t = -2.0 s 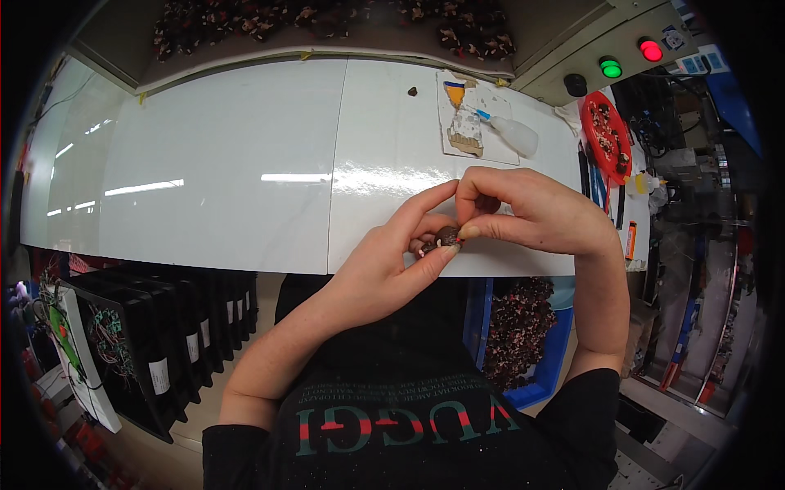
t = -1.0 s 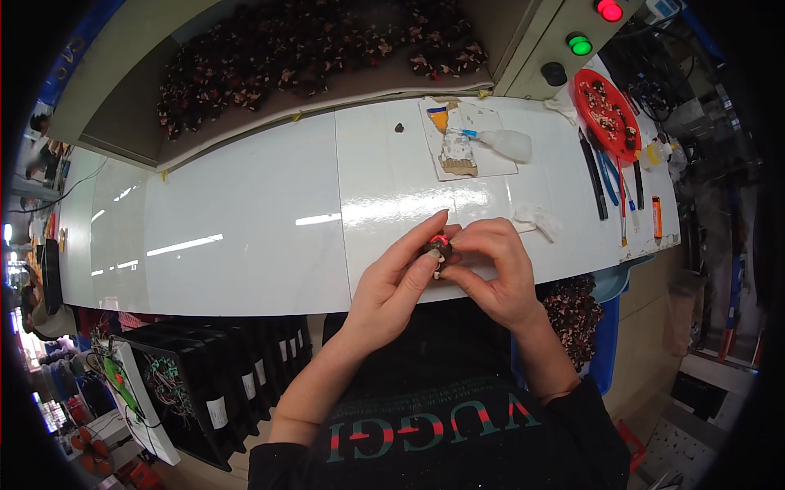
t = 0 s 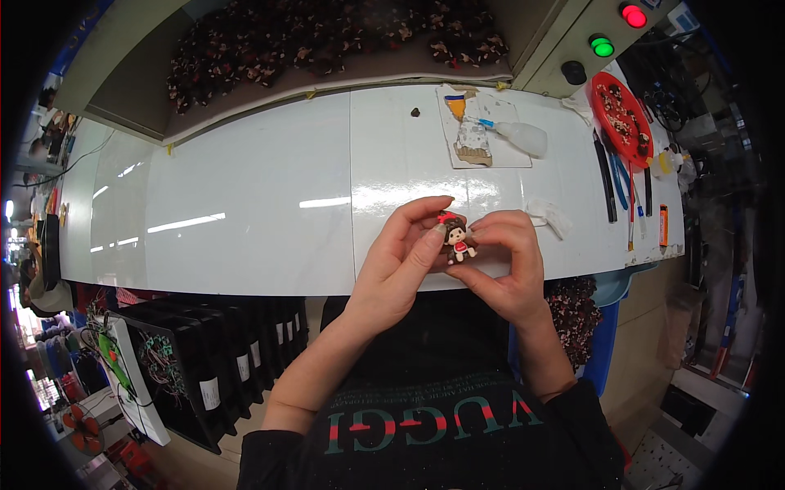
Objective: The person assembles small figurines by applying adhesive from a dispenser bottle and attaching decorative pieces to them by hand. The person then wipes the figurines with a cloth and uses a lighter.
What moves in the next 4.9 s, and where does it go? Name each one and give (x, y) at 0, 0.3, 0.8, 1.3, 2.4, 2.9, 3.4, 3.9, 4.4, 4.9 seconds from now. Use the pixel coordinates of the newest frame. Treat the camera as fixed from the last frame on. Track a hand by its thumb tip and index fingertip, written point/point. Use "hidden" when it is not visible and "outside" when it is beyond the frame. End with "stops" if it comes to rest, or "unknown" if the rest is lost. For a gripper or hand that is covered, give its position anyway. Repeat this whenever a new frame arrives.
small brown doll figurine with red bow: (455, 238) (459, 240) (464, 244) (474, 257) (474, 250) (477, 246) (439, 235) stops
clear glue bottle with blue nozzle: (522, 137) (522, 137) (522, 137) (522, 137) (522, 137) (522, 137) (521, 135) (539, 152) (554, 223) (538, 237)
left hand: (434, 231)/(445, 201) (440, 239)/(451, 207) (444, 235)/(462, 220) (454, 238)/(469, 240) (477, 264)/(483, 226) (477, 262)/(486, 218) (449, 252)/(453, 219) stops
right hand: (452, 265)/(472, 238) (453, 267)/(477, 237) (450, 278)/(479, 240) (457, 287)/(491, 242) (467, 261)/(485, 237) (462, 257)/(482, 230) (519, 132)/(530, 112) (523, 162)/(530, 140) (533, 238)/(531, 208) (515, 252)/(517, 224)

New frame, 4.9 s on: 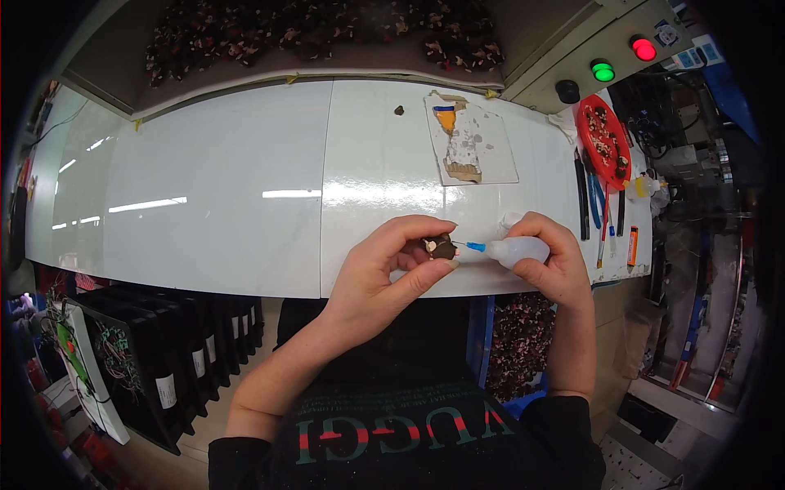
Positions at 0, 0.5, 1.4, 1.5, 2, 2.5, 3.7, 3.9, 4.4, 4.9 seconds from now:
small brown doll figurine with red bow: (439, 247) (440, 250) (443, 254) (449, 254) (477, 270) (482, 261) (483, 258) (481, 258) stops
clear glue bottle with blue nozzle: (518, 251) (515, 250) (519, 157) stops
crumpled white cloth: (508, 220) (508, 220) (508, 220) (508, 220) (493, 260) hidden hidden hidden (525, 234) (525, 234)
right hand: (507, 271)/(510, 242) (503, 270)/(506, 242) (547, 191)/(555, 165) (531, 233)/(536, 207) (516, 266)/(515, 250) (473, 275)/(497, 248) (472, 266)/(496, 245) (468, 269)/(494, 245) (466, 269)/(491, 249) (464, 269)/(488, 248)

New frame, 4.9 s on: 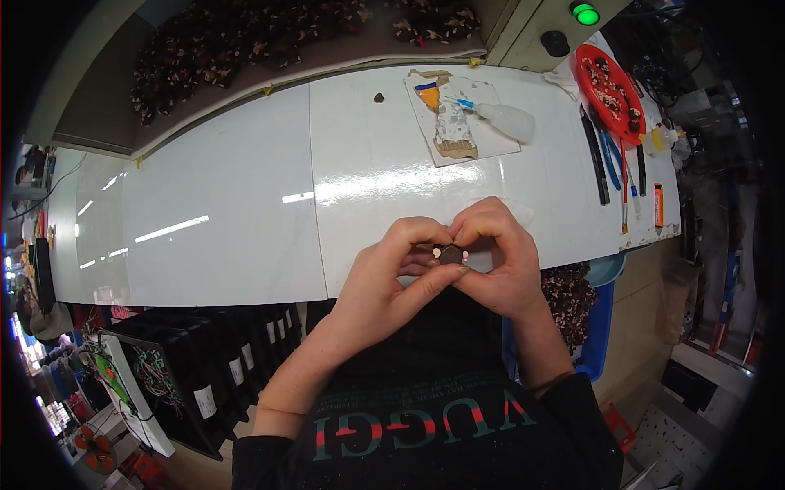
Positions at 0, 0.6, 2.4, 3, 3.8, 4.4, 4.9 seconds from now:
small brown doll figurine with red bow: (450, 254) (446, 254) (443, 254) (443, 255) (447, 259) (460, 272) (580, 317)
right hand: (441, 263)/(461, 237) (434, 267)/(457, 239) (431, 265)/(452, 239) (429, 266)/(451, 240) (437, 267)/(459, 242) (452, 280)/(474, 257) (565, 332)/(585, 305)

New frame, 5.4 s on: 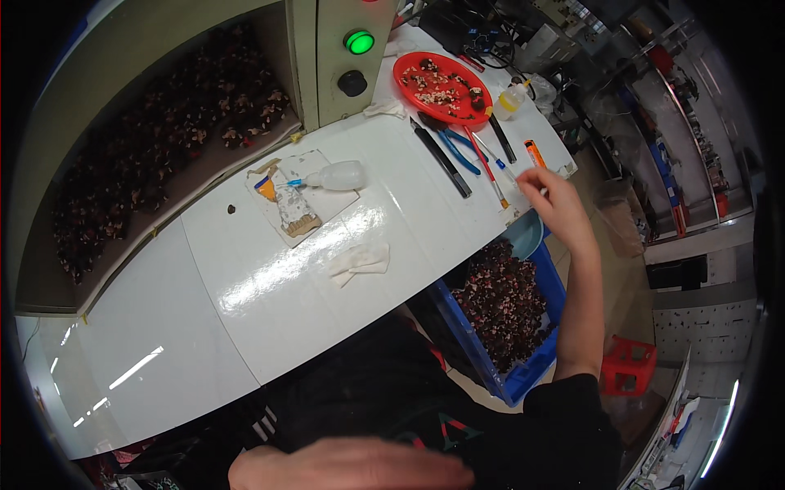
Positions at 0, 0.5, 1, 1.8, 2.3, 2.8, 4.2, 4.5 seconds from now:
orange lighter: (536, 156) (532, 157) (515, 141) (392, 135) (439, 120) (405, 132) (379, 132) (374, 132)
left hand: outside (326, 460)/(334, 454) (299, 308)/(306, 293) (286, 308)/(289, 297) unknown
right hand: (521, 189)/(520, 182) (526, 161)/(527, 146) (447, 152)/(443, 135) (281, 183)/(277, 146) (349, 142)/(357, 111) (339, 120)/(361, 139) (326, 119)/(350, 136) (325, 121)/(350, 136)

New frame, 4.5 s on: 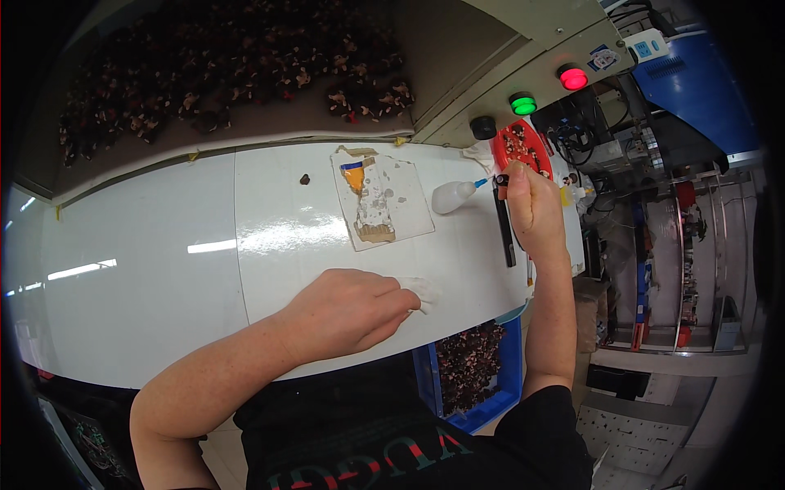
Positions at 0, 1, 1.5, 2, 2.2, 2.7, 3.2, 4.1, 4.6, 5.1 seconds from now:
orange lighter: (502, 184) (500, 184) (519, 180) (567, 239) (560, 237) stops
small brown doll figurine with red bow: hidden hidden hidden hidden hidden hidden (383, 305) (367, 330) (362, 337) (356, 338)
right hand: (512, 169)/(512, 190) (512, 169)/(510, 190) (531, 171)/(522, 187) (568, 234)/(568, 240) (584, 240)/(581, 240) (484, 321)/(491, 321) (438, 338)/(455, 321) (363, 352)/(378, 324) (359, 350)/(373, 337) (358, 352)/(370, 342)

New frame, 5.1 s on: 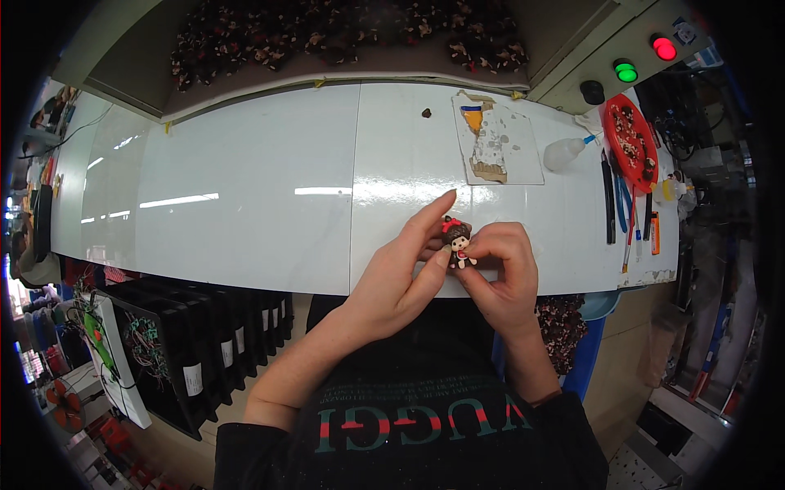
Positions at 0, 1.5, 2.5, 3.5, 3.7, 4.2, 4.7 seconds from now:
clear glue bottle with blue nozzle: (563, 153) (563, 153) (581, 222) (529, 264) (529, 265) (580, 195) (547, 169)
small brown doll figurine with red bow: (457, 243) (447, 241) (435, 231) (439, 229) (442, 229) (440, 225) (447, 226)
left hand: (444, 252)/(454, 202) (452, 260)/(465, 223) (423, 228)/(445, 199) (428, 233)/(447, 199) (430, 233)/(449, 198) (432, 231)/(449, 195) (449, 247)/(455, 200)
right hand: (454, 263)/(470, 249) (472, 241)/(473, 230) (556, 229)/(567, 202) (496, 281)/(518, 254) (497, 279)/(521, 254) (569, 202)/(568, 188) (556, 157)/(552, 150)

